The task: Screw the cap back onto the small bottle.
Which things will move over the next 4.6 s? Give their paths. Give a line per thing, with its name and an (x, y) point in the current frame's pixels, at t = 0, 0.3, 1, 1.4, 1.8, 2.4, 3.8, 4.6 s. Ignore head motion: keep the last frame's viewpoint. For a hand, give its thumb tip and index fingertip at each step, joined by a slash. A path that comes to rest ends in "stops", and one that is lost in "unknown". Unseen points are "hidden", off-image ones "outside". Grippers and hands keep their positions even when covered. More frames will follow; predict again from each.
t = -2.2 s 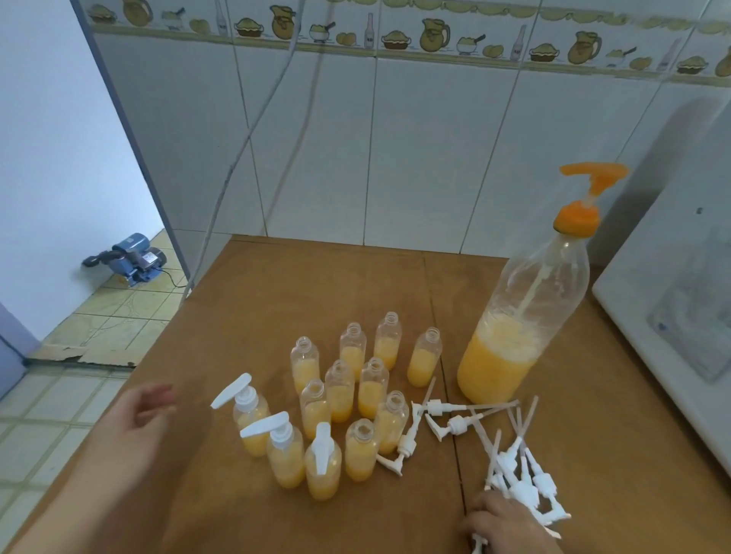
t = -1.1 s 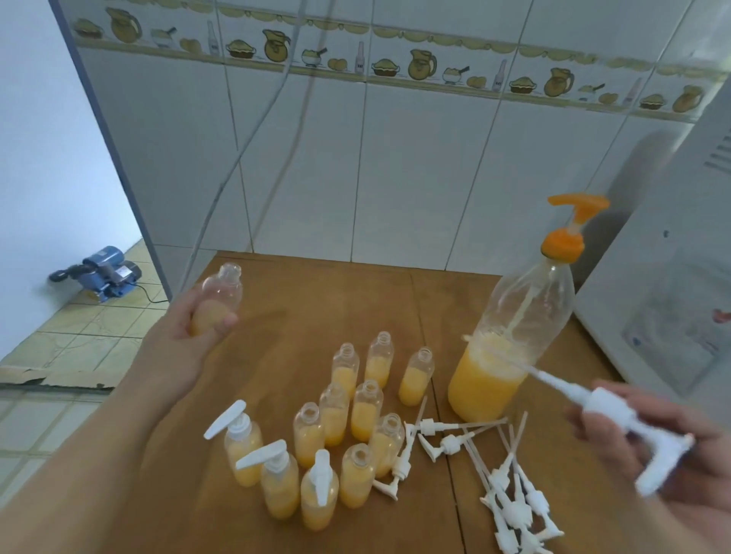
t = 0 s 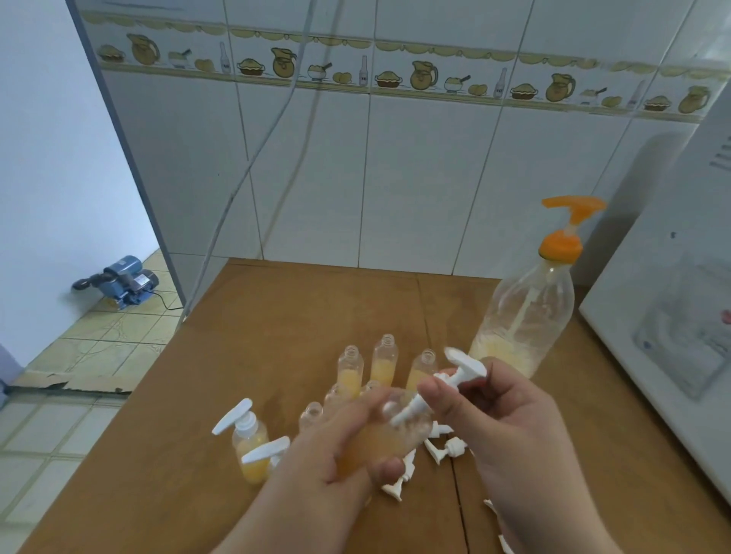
small clear bottle of orange liquid: (375, 439) (377, 454) (392, 479) (427, 489) (430, 493) (411, 478) (300, 393) (299, 390)
small clear bottle of orange liquid: (312, 418) (312, 418) (312, 418) (312, 418) (312, 418) (312, 418) (312, 418) (318, 436)
white pump cap with tube: (440, 386) (422, 376) (432, 390) (464, 410) (462, 413) (436, 382) (288, 362) (288, 361)
left hand: (407, 464)/(407, 382) (414, 471)/(407, 403) (424, 499)/(423, 415) (454, 502)/(442, 416) (460, 499)/(446, 422) (433, 449)/(433, 421) (287, 389)/(282, 353) (321, 433)/(317, 402)
right hand: (410, 394)/(429, 400) (442, 391)/(421, 344) (448, 429)/(437, 384) (460, 454)/(482, 424) (477, 429)/(450, 405) (437, 372)/(423, 376) (457, 480)/(455, 463) (411, 495)/(397, 480)

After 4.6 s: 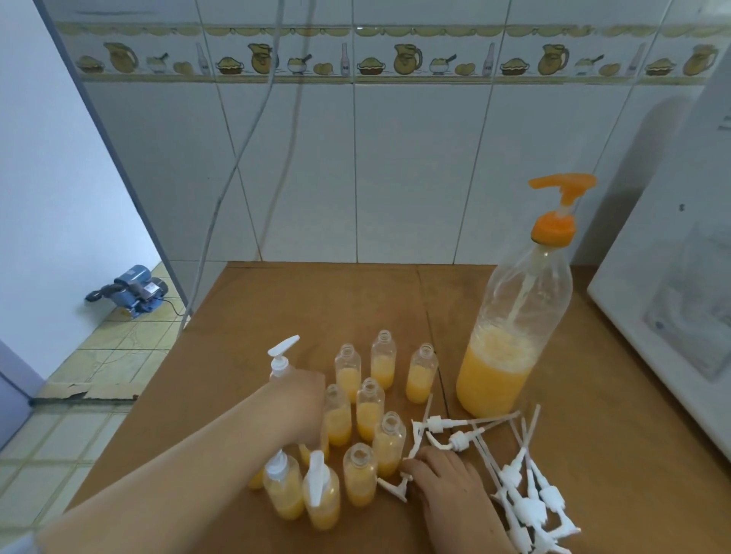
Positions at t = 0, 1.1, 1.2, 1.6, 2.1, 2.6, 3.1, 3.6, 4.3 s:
small clear bottle of orange liquid: (313, 440) (294, 349) (300, 362) (332, 385) (357, 410) (382, 454) (379, 475) (370, 478) (348, 390)
white pump cap with tube: (408, 469) (501, 433) (527, 406) (538, 332) (420, 356) (393, 345) (396, 350) (401, 354) (379, 332)
left hand: (319, 436)/(314, 403) (313, 338)/(289, 324) (300, 332)/(308, 331) (376, 383)/(353, 334) (393, 418)/(393, 358) (412, 404)/(421, 384) (409, 404)/(426, 411) (414, 393)/(415, 423) (381, 390)/(365, 363)
right hand: (414, 493)/(399, 479) (482, 438)/(512, 423) (517, 414)/(542, 398) (562, 359)/(546, 319) (420, 375)/(412, 351) (371, 349)/(374, 336) (405, 350)/(385, 337) (374, 351)/(393, 352) (377, 326)/(369, 313)

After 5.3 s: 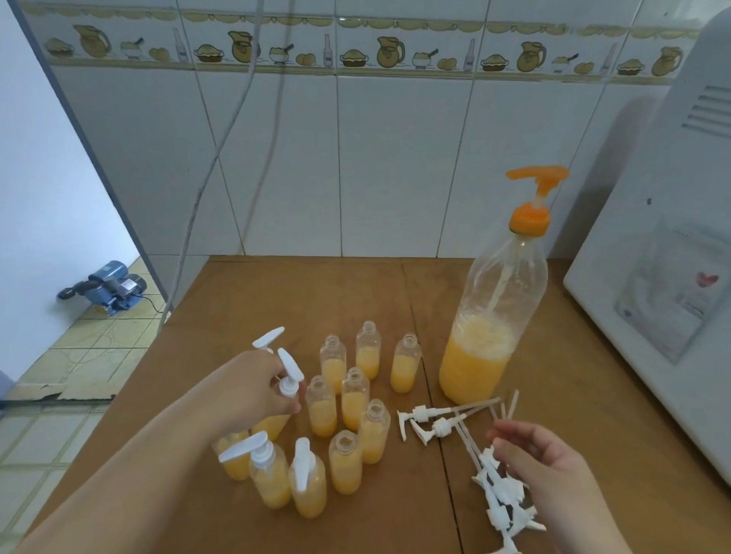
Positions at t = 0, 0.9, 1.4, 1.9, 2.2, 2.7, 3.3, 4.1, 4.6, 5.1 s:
small clear bottle of orange liquid: (321, 407) (321, 407) (325, 415) (323, 393) (311, 342) (329, 343) (373, 374) (376, 385) (374, 404) (371, 399)
white pump cap with tube: (288, 384) (265, 390) stops
white pump cap with tube: (509, 490) (509, 491) (509, 491) (506, 498) (509, 442) (499, 360) (493, 336) (392, 298) (396, 312) (393, 313)
left hand: (302, 403)/(296, 395) (305, 370)/(298, 339) (317, 386)/(326, 364) (306, 385)/(304, 370) (319, 326)/(304, 313) (356, 357)/(340, 309) (403, 395)/(395, 335) (399, 335)/(399, 367) (375, 330)/(406, 383) (375, 316)/(392, 378)
right hand: (492, 447)/(491, 431) (463, 470)/(476, 457) (469, 529)/(472, 483) outside/(487, 515) (491, 470)/(500, 447) (485, 384)/(489, 351) (489, 350)/(480, 319) (404, 304)/(399, 288) (408, 300)/(393, 288) (400, 292)/(381, 299)

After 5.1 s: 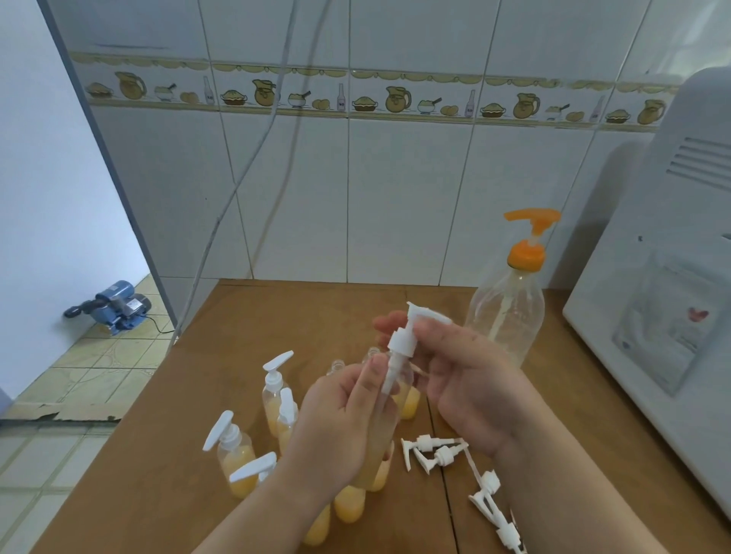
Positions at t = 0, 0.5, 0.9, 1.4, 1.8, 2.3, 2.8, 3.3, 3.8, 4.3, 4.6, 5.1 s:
small clear bottle of orange liquid: (380, 420) (374, 407) (325, 356) (334, 430) (323, 449) (318, 463) stops
small clear bottle of orange liquid: (348, 503) (348, 503) (348, 503) (348, 503) (348, 503) (348, 503) (352, 481) (353, 432) (350, 411) (345, 411) (356, 415) (376, 444)
white pump cap with tube: (402, 342) (399, 352) (332, 300) (342, 393) (330, 410) (320, 427) (310, 446) stops
white pump cap with tube: (443, 456) (443, 456) (443, 456) (443, 456) (443, 456) (442, 459) (462, 448) (523, 402) (527, 307) (516, 306) (480, 319) (395, 371)
left hand: (385, 343)/(398, 402) (394, 368)/(378, 407) (347, 334)/(338, 322) (360, 411)/(357, 400) (338, 427)/(344, 406) (349, 410)/(348, 404) (353, 482)/(349, 470) (370, 423)/(350, 396) (375, 387)/(370, 389) (371, 415)/(369, 378) (392, 430)/(377, 385) (404, 423)/(405, 384)
right hand: (408, 322)/(389, 328) (397, 351)/(390, 329) (469, 347)/(475, 297) (496, 447)/(497, 419) (460, 470)/(446, 451) (458, 464)/(437, 464) (463, 456)/(453, 435) (510, 416)/(527, 391) (539, 326)/(522, 288) (522, 324)/(508, 290) (487, 340)/(468, 308) (404, 367)/(392, 352)

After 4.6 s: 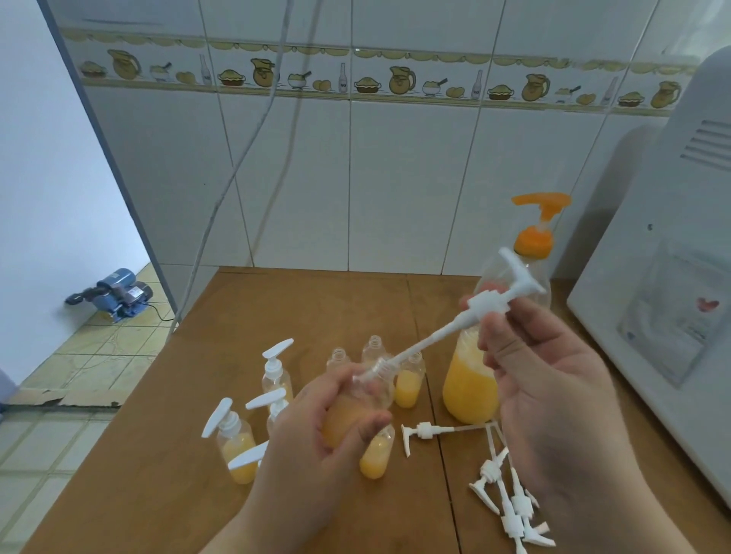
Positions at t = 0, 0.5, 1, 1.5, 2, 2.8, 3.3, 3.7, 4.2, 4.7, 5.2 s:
small clear bottle of orange liquid: (356, 404) (377, 433) (373, 437) (372, 440) (378, 429) (364, 505) stops
small clear bottle of orange liquid: (338, 362) (338, 362) (338, 362) (338, 362) (338, 362) (338, 362) (348, 387) (347, 324) (333, 338) (341, 344) (345, 356)
white pump cap with tube: (488, 306) (397, 360) (389, 354) (391, 362) (405, 387) (367, 480) stops
white pump cap with tube: (425, 431) (425, 431) (425, 431) (425, 431) (425, 431) (425, 431) (425, 431) (438, 405) (524, 248) (445, 270) (398, 310)
left hand: (394, 420)/(378, 374) (406, 413)/(407, 373) (396, 399)/(409, 385) (397, 401)/(407, 387) (422, 438)/(408, 393) (333, 379)/(344, 344) (348, 383)/(347, 362) (339, 323)/(321, 308) (357, 340)/(332, 301) (389, 361)/(360, 305) (403, 372)/(385, 328)
right hand: (494, 328)/(474, 295) (406, 355)/(394, 340) (396, 351)/(386, 332) (394, 355)/(378, 335) (390, 391)/(394, 350) (358, 495)/(341, 454) (436, 432)/(420, 403) (436, 413)/(431, 396) (515, 267)/(513, 231) (445, 292)/(429, 265) (404, 284)/(399, 289)

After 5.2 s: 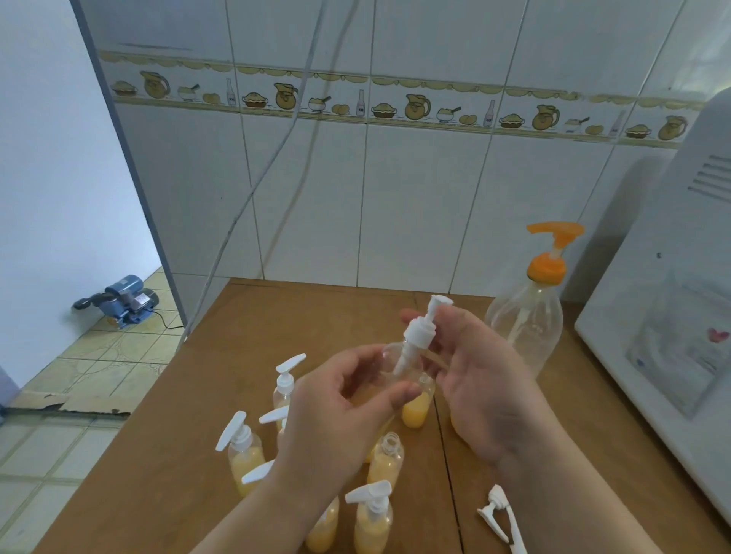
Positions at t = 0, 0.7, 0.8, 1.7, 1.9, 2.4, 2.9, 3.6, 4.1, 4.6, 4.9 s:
small clear bottle of orange liquid: (383, 379) (393, 390) (390, 391) (471, 403) (463, 445) (419, 499) stops
small clear bottle of orange liquid: (372, 431) (372, 431) (372, 431) (372, 431) (372, 431) (372, 430) (374, 429) (367, 372) (374, 362) (403, 384) (400, 372)
white pump cap with tube: (419, 332) (425, 341) (420, 343) (495, 346) (478, 408) (421, 470) stops
white pump cap with tube: (528, 553) (528, 553) (528, 553) (528, 553) (528, 553) (525, 550) (523, 548) (539, 432) (556, 428) (500, 368) (435, 342)
left hand: (422, 393)/(404, 349) (431, 401)/(411, 355) (429, 402)/(409, 354) (369, 355)/(357, 315) (368, 428)/(361, 377) (359, 447)/(376, 416) (375, 441)/(384, 418) (389, 375)/(382, 352) (399, 379)/(389, 337) (426, 397)/(424, 348) (411, 383)/(416, 345)
right hand: (427, 307)/(418, 311) (423, 333)/(409, 322) (427, 343)/(416, 328) (474, 352)/(478, 327) (458, 416)/(464, 395) (405, 509)/(403, 462) (503, 519)/(509, 497) (507, 422)/(509, 414) (514, 416)/(503, 386) (463, 387)/(482, 337) (434, 342)/(441, 291)

